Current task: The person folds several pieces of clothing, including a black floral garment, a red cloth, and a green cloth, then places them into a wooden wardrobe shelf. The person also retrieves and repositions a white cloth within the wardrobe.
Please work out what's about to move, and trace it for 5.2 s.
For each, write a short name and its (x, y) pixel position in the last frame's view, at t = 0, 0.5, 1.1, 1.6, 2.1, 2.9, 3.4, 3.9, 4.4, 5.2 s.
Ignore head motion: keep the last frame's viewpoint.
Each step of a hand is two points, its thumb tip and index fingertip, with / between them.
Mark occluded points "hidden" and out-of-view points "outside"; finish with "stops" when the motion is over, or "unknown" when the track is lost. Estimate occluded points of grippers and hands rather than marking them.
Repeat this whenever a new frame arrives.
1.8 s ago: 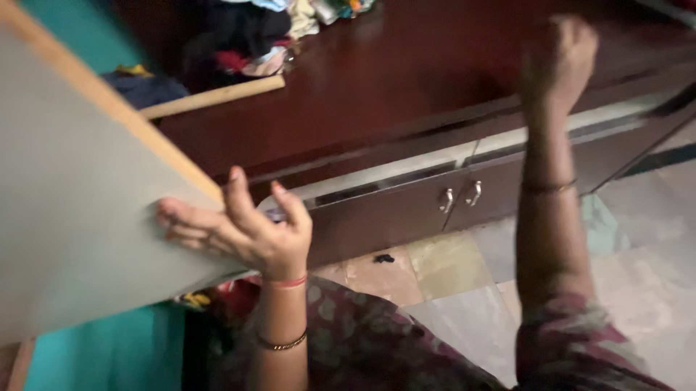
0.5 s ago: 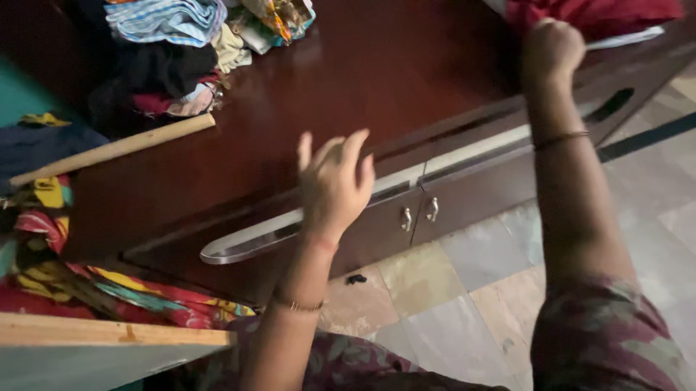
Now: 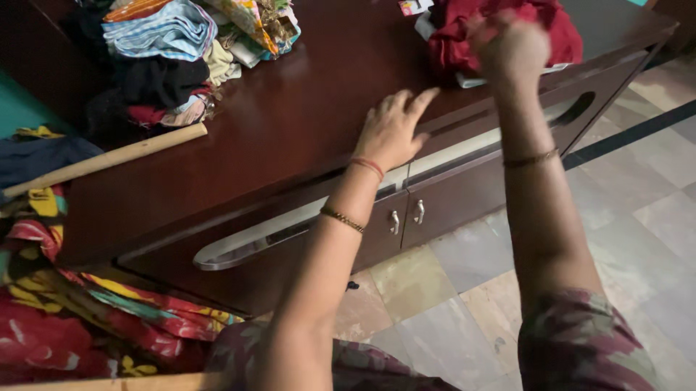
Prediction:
dark red folded cloth: (506, 35) (478, 38) (468, 84) (374, 218) (250, 263) outside outside outside outside hidden
plain white folded cloth: (473, 80) (472, 87) (437, 127) (381, 185) outside hidden hidden outside hidden hidden
left hand: (425, 136)/(432, 87) (434, 154)/(421, 97) (388, 133)/(371, 116) (301, 141)/(334, 122) (33, 360)/(120, 255) unknown
right hand: (480, 31)/(499, 34) (493, 48)/(527, 56) (496, 74)/(483, 75) (476, 77)/(453, 67) (333, 215)/(326, 202) outside outside outside outside unknown

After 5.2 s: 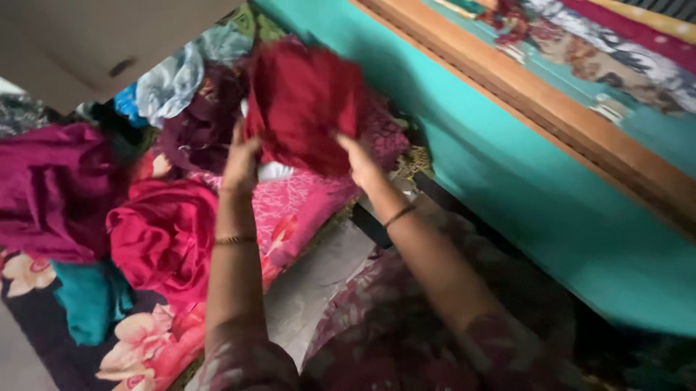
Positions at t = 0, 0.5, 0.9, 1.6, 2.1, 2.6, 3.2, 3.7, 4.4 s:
dark red folded cloth: (304, 106) (300, 138) (296, 131) (301, 129) (309, 118) (316, 163) (317, 196) (337, 185) (367, 179)
plain white folded cloth: (274, 171) (243, 159) (262, 187) (261, 189) (238, 150) stops
left hand: (263, 140)/(252, 112) (243, 175)/(248, 166) (250, 175)/(254, 173) (254, 176)/(263, 171) (273, 173)/(275, 160) (289, 174)/(303, 155) (306, 180)/(316, 163) (331, 169)/(330, 149) (376, 171)/(370, 143)
right hand: (336, 134)/(336, 126) (298, 188)/(306, 153) (282, 157)/(287, 148) (276, 164)/(290, 137) (311, 113)/(308, 120) (293, 207)/(285, 180) (340, 167)/(350, 151) (379, 125)/(390, 128) (448, 140)/(434, 136)

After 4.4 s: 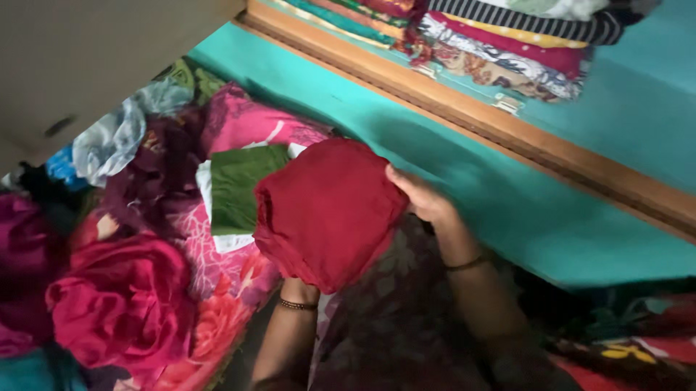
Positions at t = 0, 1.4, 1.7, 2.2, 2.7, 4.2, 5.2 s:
dark red folded cloth: (328, 212) (362, 183) (366, 181) (403, 183) (424, 179) outside (682, 73)
black floral garment: hidden hidden (618, 20) (628, 83) (653, 86) outside outside
left hand: (336, 203)/(325, 178) (376, 190)/(366, 161) (380, 191)/(371, 161) (415, 197)/(409, 164) (437, 199)/(435, 168) (676, 101)/outside (668, 99)/(678, 61)

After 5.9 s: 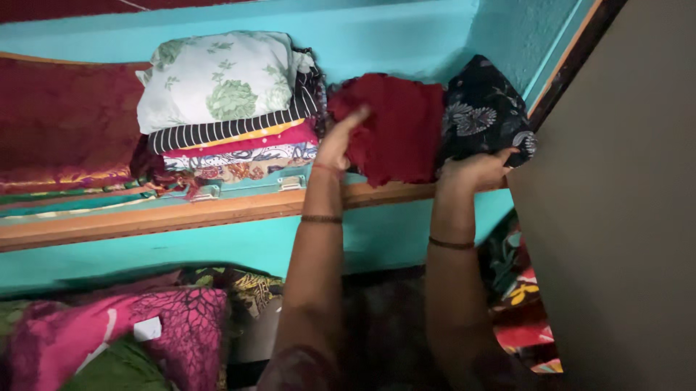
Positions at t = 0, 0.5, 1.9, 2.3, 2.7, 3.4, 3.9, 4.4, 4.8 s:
dark red folded cloth: (389, 127) (379, 112) (374, 173) (374, 173) (374, 173) (374, 173) hidden hidden hidden
black floral garment: (484, 114) (481, 119) (388, 94) (383, 104) (373, 119) (373, 123) (368, 132) (379, 130) (391, 118)
left hand: (352, 110)/(355, 99) (351, 111)/(345, 104) (349, 118)/(351, 116) (358, 139)/(349, 125) (348, 151)/(353, 125) (417, 175)/(382, 138) (374, 186)/(366, 149) (342, 174)/(347, 139) (336, 132)/(338, 118)
right hand: (521, 151)/(520, 160) (529, 148)/(528, 151) (349, 157)/(345, 129) (401, 77)/(409, 62) (393, 83)/(414, 82) (400, 77)/(413, 80) (380, 101)/(404, 106) (404, 104)/(426, 116) (427, 100)/(443, 108)

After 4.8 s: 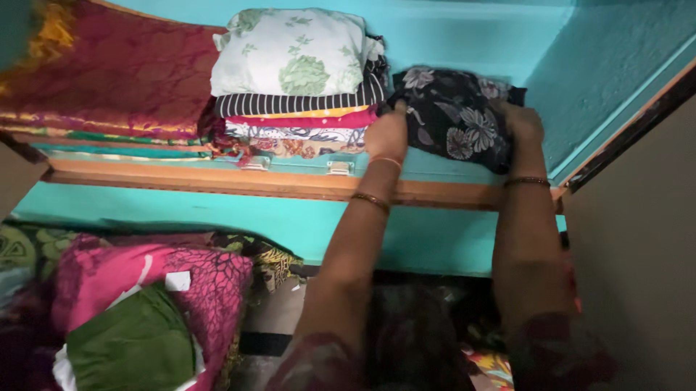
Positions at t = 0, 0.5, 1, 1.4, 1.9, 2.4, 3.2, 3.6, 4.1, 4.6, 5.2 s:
green folded cloth: (130, 342) (130, 342) (130, 342) (130, 342) (136, 339) (156, 290) (171, 351) (214, 321) (230, 290) (245, 278) (300, 179)
plain white folded cloth: (65, 367) (65, 367) (65, 367) (65, 367) outside (105, 386) (123, 350) stops
black floral garment: (455, 114) (430, 140) stops
white garment with green floral print: (291, 52) (291, 52) (291, 52) (291, 52) (291, 52) (291, 52) (291, 52) (291, 52) (310, 63) (293, 72) (268, 85)
left hand: (395, 118)/(399, 105) (332, 242)/(331, 225) (152, 360)/(145, 360) outside outside outside (126, 372)/(170, 328) (164, 331)/(203, 298) (186, 299)/(224, 272) (211, 274)/(246, 252) (276, 166)/(305, 155)
right hand: (492, 102)/(505, 113) (463, 107)/(483, 118) unknown

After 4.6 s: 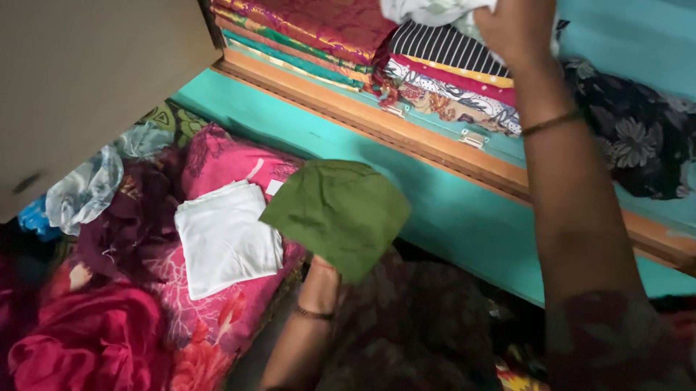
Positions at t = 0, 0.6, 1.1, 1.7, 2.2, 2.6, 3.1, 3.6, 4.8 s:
green folded cloth: (337, 214) (422, 143) (427, 154) (439, 174) (439, 175) (440, 174) (498, 105) (622, 42) (630, 85)
white garment with green floral print: (479, 33) (464, 35) (512, 46) (608, 84) (622, 75) (615, 77) outside outside outside
left hand: (330, 194)/(360, 188) (421, 120)/(448, 119) (430, 129)/(455, 130) (449, 147)/(474, 150) (451, 150)/(474, 152) (455, 150)/(477, 153) (519, 92)/(542, 97) outside/(636, 5) (625, 8)/(592, 7)

